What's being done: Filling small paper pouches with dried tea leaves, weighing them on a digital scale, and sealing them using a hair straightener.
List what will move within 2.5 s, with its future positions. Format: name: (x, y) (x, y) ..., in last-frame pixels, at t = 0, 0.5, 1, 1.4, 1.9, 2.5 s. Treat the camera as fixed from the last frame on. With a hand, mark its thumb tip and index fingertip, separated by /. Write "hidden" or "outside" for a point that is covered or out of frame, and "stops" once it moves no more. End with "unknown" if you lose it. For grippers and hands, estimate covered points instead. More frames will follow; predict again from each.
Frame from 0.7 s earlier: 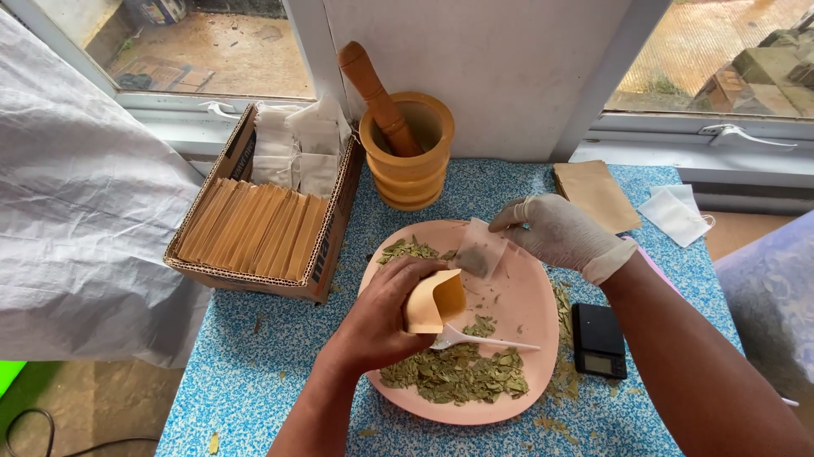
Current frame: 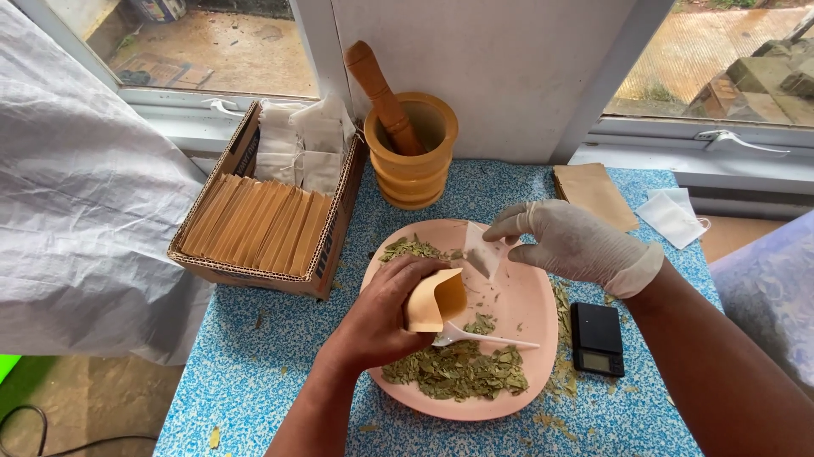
brown paper pouch: (435, 301) (436, 303) (431, 279) stops
filled white tea bag: (481, 250) (491, 276) (492, 255) (500, 257) (489, 265) (481, 279)
left hand: (427, 330)/(450, 264) (428, 331)/(449, 264) (427, 312)/(421, 239) (434, 307)/(415, 237) stops
right hand: (511, 252)/(478, 243) (501, 255)/(484, 256) (518, 238)/(508, 233) (535, 241)/(528, 238) (524, 250)/(517, 245) (509, 258)/(507, 257)

